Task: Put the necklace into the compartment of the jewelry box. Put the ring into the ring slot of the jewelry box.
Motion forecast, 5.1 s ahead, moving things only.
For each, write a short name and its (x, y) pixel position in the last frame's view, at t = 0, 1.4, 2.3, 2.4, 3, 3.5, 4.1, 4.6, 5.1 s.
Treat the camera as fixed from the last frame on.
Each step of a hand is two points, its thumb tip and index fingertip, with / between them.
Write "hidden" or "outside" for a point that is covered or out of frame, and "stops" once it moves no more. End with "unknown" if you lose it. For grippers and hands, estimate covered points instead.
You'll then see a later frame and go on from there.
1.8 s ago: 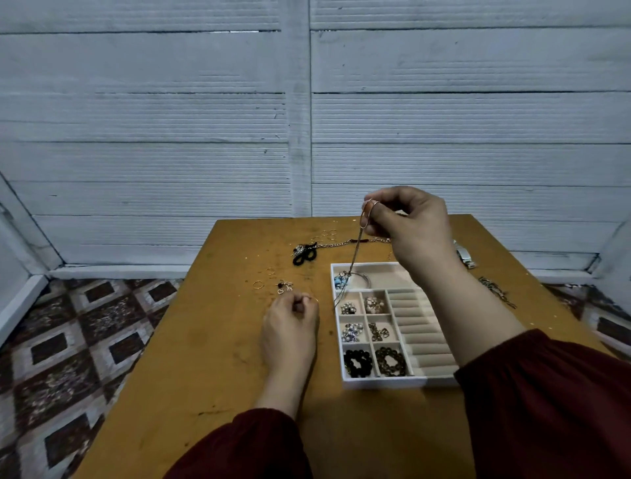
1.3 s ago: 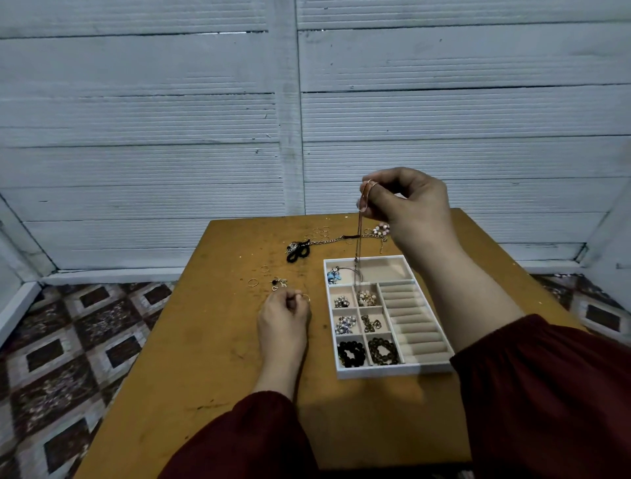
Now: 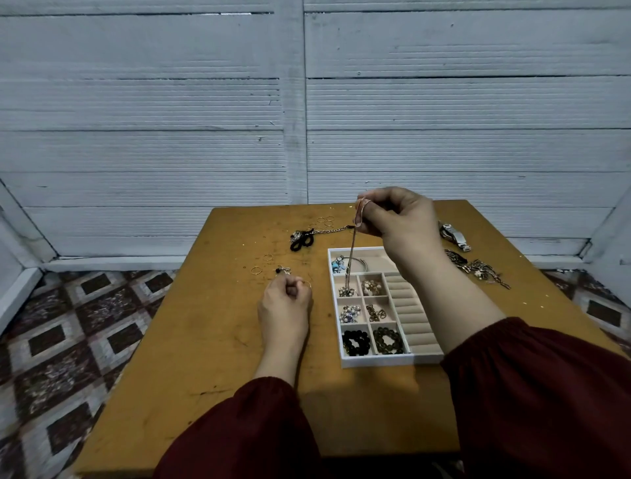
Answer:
thin chain necklace: (353, 245) (344, 289) hidden hidden hidden hidden hidden hidden hidden
thin metal ring: (307, 284) (306, 281) (385, 278) (393, 274) (397, 272) (396, 276) stops
left hand: (300, 282)/(305, 283) (299, 281)/(305, 281) (376, 273)/(382, 272) (382, 272)/(389, 270) (389, 265)/(390, 264) (393, 269)/(390, 265) (393, 276)/(392, 272) (398, 276)/(395, 273) (406, 269)/(399, 269)
right hand: (362, 204)/(359, 200) (351, 280)/(344, 281) (455, 291)/(444, 269) (449, 302)/(441, 275) (445, 310)/(431, 281) stops

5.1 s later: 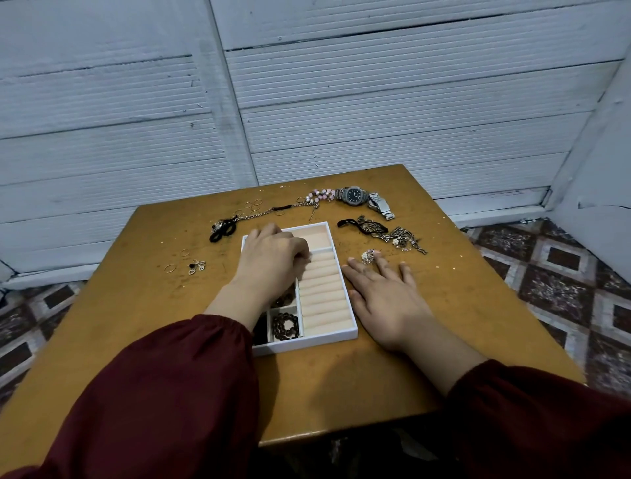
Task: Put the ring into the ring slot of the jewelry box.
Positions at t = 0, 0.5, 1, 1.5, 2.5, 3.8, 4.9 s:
gold jeweled ornament: (369, 256) (369, 256) (369, 256) (369, 256) (379, 246) (392, 260) (385, 267)
left hand: (311, 249)/(308, 249) (293, 243)/(300, 238) (358, 235)/(367, 230) (372, 239)/(364, 237) (373, 220)/(376, 229) (368, 223)/(368, 234) (369, 223)/(371, 235)
right hand: (349, 284)/(341, 256) (347, 284)/(339, 260) (404, 262)/(401, 242) (425, 256)/(417, 239) (407, 245)/(407, 243) (379, 269)/(390, 260) (400, 249)/(404, 250)

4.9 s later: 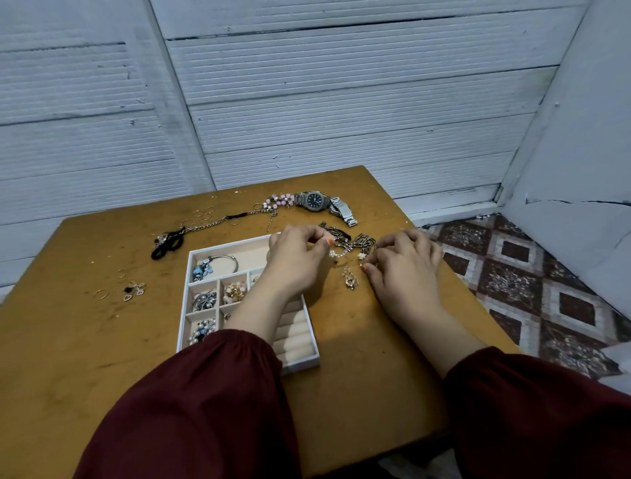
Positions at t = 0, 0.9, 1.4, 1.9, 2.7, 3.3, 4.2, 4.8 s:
beaded hoop earring: (335, 252) (223, 286) (213, 310) (235, 320) (238, 321) (238, 321) (238, 321) hidden
beaded hoop earring: (363, 257) (271, 282) (238, 287) (244, 285) (241, 288) (232, 311) (234, 320) hidden
left hand: (329, 233)/(332, 246) (203, 273)/(209, 277) (203, 296)/(201, 303) (231, 296)/(226, 299) (203, 290)/(202, 287) (163, 330)/(154, 297) stops
right hand: (363, 260)/(367, 259) (280, 263)/(276, 267) (249, 271)/(245, 274) (256, 269)/(251, 271) (252, 269)/(247, 274) (223, 288)/(227, 290) (228, 296)/(235, 293) (191, 291)/(188, 294)

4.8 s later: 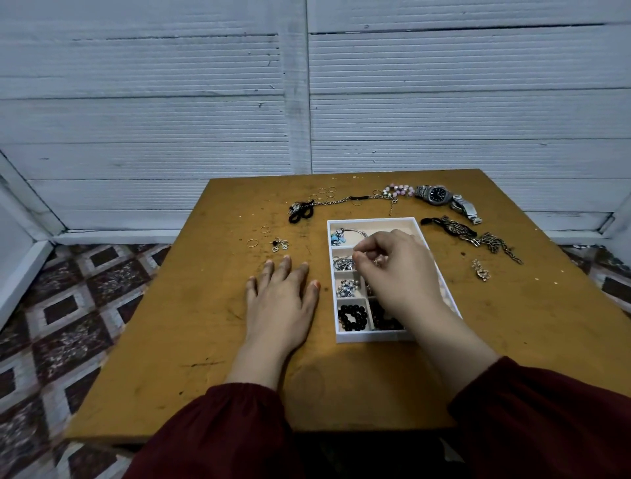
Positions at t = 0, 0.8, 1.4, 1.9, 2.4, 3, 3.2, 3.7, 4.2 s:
black bead heart earring: (283, 244) (283, 244) (283, 244) (282, 242) (297, 229) (303, 221) (303, 222) (301, 219) (300, 218)
black bead heart earring: (275, 246) (275, 246) (275, 246) (275, 246) hidden hidden hidden (284, 199) (282, 193)
left hand: (315, 276)/(304, 256) (244, 241)/(246, 227) (248, 231)/(248, 226) (251, 232)/(250, 225) (272, 212)/(274, 205) (291, 201)/(286, 202) (288, 202)/(282, 203) (277, 190)/(275, 193) (276, 189)/(279, 192)
right hand: (355, 250)/(353, 251) (292, 228)/(287, 225) (287, 231)/(285, 230) (285, 233)/(289, 233) (302, 217)/(304, 216) (306, 208)/(309, 206) stops

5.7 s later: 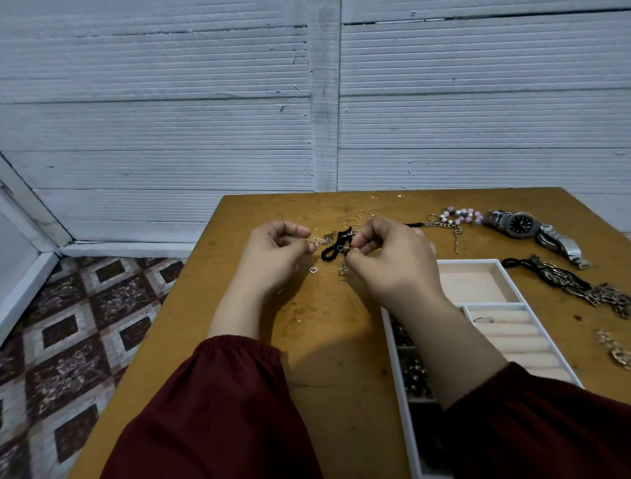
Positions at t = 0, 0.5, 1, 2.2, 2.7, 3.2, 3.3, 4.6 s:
black bead heart earring: (343, 264) (343, 267) (343, 268) (342, 267) (341, 256) (376, 259) (396, 263) (566, 360)
black bead heart earring: (313, 261) (317, 271) (321, 271) hidden (314, 254) (335, 266) (340, 261) (440, 331)
left hand: (306, 246)/(309, 235) (306, 271)/(314, 268) (320, 276)/(321, 272) (320, 256)/(311, 262) (312, 231)/(311, 236) (324, 239)/(323, 242) (334, 246)/(334, 248) (462, 327)/(467, 337)
right hand: (351, 248)/(356, 250) (348, 250)/(355, 253) (349, 250)/(354, 252) (349, 249)/(353, 253) (349, 233)/(351, 239) (387, 232)/(392, 236) (405, 238)/(410, 245) (576, 343)/(594, 346)

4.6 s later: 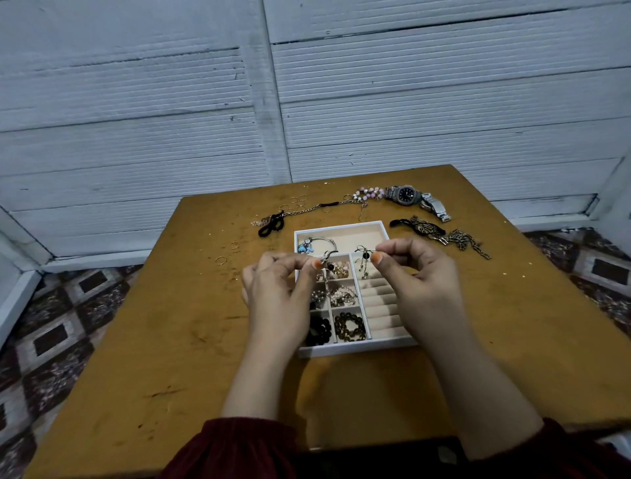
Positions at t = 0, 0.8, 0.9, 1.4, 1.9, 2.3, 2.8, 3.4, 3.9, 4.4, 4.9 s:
black bead heart earring: (365, 263) (355, 272) (354, 272) (356, 275) (343, 277) (329, 280) (312, 288) (309, 300) (311, 302) (312, 301) hidden
black bead heart earring: (328, 271) (318, 294) (318, 297) (320, 299) (320, 299) (320, 299) (320, 299) (320, 299) (320, 299) (320, 299) hidden
left hand: (314, 255)/(319, 261) (304, 279)/(305, 286) (305, 281)/(301, 287) (312, 286)/(308, 285) (321, 285)/(317, 281) (291, 277)/(291, 276) (267, 293)/(248, 269) (269, 291)/(248, 268) (269, 292)/(249, 268) (268, 292)/(249, 269) (223, 283)/(224, 263)
right hand: (373, 253)/(374, 252) (362, 261)/(363, 261) (361, 262)/(363, 262) (364, 264)/(365, 263) (349, 268)/(352, 266) (338, 270)/(339, 269) (320, 276)/(320, 276) (316, 285)/(315, 284) (316, 285)/(316, 284) (324, 275)/(323, 267) (270, 251)/(267, 241)

